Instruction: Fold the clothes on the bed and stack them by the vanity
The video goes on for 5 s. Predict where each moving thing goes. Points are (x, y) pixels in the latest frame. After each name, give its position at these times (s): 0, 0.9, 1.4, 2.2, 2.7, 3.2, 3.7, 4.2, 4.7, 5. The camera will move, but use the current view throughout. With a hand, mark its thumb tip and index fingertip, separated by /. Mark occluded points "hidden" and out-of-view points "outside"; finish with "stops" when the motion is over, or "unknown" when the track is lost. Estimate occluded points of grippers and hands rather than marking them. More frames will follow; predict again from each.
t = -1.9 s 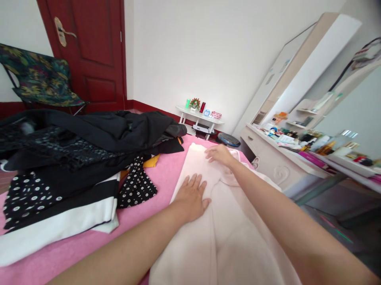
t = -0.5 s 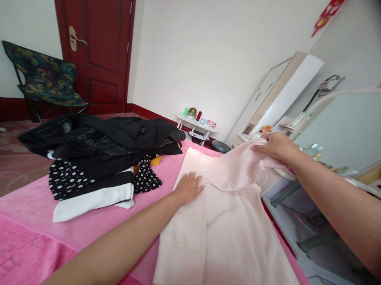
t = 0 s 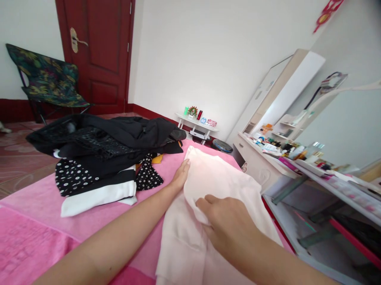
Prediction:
pale pink sweatshirt: (215, 202) (218, 202) (223, 205) (220, 228) (225, 228) (232, 227) (220, 221) (230, 218) (219, 212) (212, 212)
left hand: (189, 162)/(190, 159) (198, 155)/(199, 150) (200, 161)/(202, 155) (203, 194)/(209, 190) (201, 194)/(208, 189) (202, 195)/(209, 191) (199, 191)/(207, 180) (213, 153)/(220, 154) (210, 128)/(212, 129) (195, 146)/(196, 148)
right hand: (207, 221)/(200, 216) (189, 202)/(184, 198) (189, 199)/(185, 191) (272, 212)/(271, 211) unknown

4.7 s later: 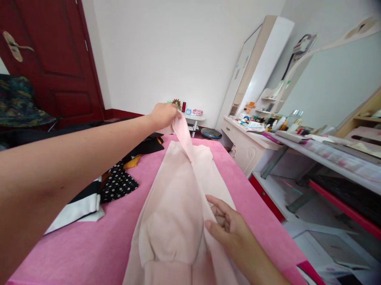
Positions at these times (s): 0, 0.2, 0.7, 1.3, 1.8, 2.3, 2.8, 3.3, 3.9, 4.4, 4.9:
pale pink sweatshirt: (186, 207) (184, 207) (183, 214) (187, 211) (194, 192) (198, 193) (185, 207) (185, 207) (181, 202) (179, 210) (185, 189)
left hand: (174, 117)/(179, 118) (165, 140)/(169, 141) (189, 213)/(197, 210) (195, 196)/(192, 202) (199, 155)/(204, 147) (201, 147)/(201, 147) (199, 191)/(200, 178) (170, 212)/(179, 207) (142, 164)/(137, 162) (164, 141)/(167, 137) (224, 245)/(231, 236)
right hand: (206, 223)/(204, 198) (190, 249)/(183, 240) (259, 278)/(225, 248) (248, 263)/(232, 268) (204, 190)/(199, 191) (204, 189)/(200, 187) (202, 188)/(205, 179) (184, 172)/(186, 165) (186, 170)/(186, 166) (205, 163)/(200, 162) (206, 165)/(205, 163)

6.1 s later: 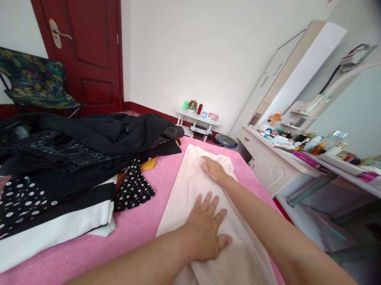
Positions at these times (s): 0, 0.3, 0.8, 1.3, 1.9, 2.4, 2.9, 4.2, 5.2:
pale pink sweatshirt: (211, 206) (211, 206) (211, 206) (211, 206) (242, 284) (235, 211) (210, 189) (211, 191) (225, 216)
left hand: (236, 239)/(228, 210) (236, 238)/(227, 210) (234, 244)/(227, 213) (160, 262)/(188, 253) outside (214, 177)/(206, 170) (195, 163)/(190, 158) (197, 161)/(189, 150) (212, 203)/(221, 194)
right hand: (203, 162)/(203, 156) (218, 163)/(221, 158) (219, 182)/(219, 174) outside/(267, 257) outside (289, 202)/(271, 204) (239, 182)/(239, 181) (230, 170)/(235, 173) (279, 196)/(272, 182)

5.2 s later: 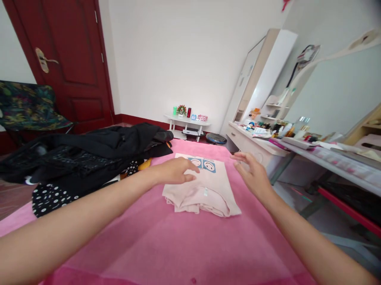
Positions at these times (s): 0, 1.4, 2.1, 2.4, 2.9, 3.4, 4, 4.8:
pale pink sweatshirt: (201, 186) (200, 185) (208, 180) (214, 179) (225, 146) (219, 155) stops
left hand: (191, 179)/(199, 174) (183, 171)/(180, 170) (205, 179)/(209, 179) (190, 171)/(189, 164) stops

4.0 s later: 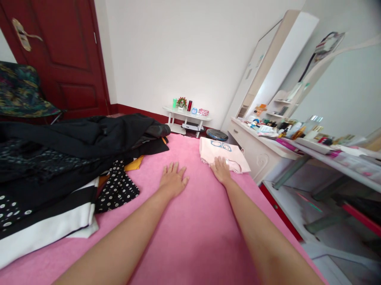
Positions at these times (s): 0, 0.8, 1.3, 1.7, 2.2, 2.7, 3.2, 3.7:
black lace and leather top: (63, 146) (63, 146) (63, 146) (63, 146) (63, 146) (63, 146) (85, 141) (140, 102)
right hand: (214, 163)/(215, 158) (221, 184)/(221, 181) (260, 184)/(257, 179) (259, 187)/(266, 183) (194, 183)/(194, 172) (192, 184)/(190, 175) (192, 184)/(190, 175) (209, 174)/(206, 168)

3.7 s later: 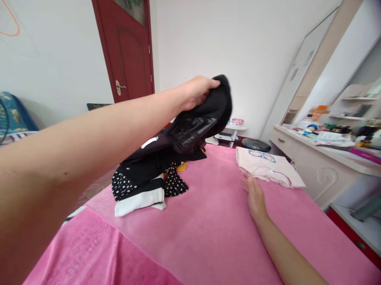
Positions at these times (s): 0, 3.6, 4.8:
black lace and leather top: (196, 123) (237, 219) (236, 249)
left hand: (209, 80)/(211, 100) (150, 231)/(160, 224) (156, 280)/(173, 227)
right hand: (249, 181)/(245, 175) (312, 180)/(313, 168) outside/(294, 267)

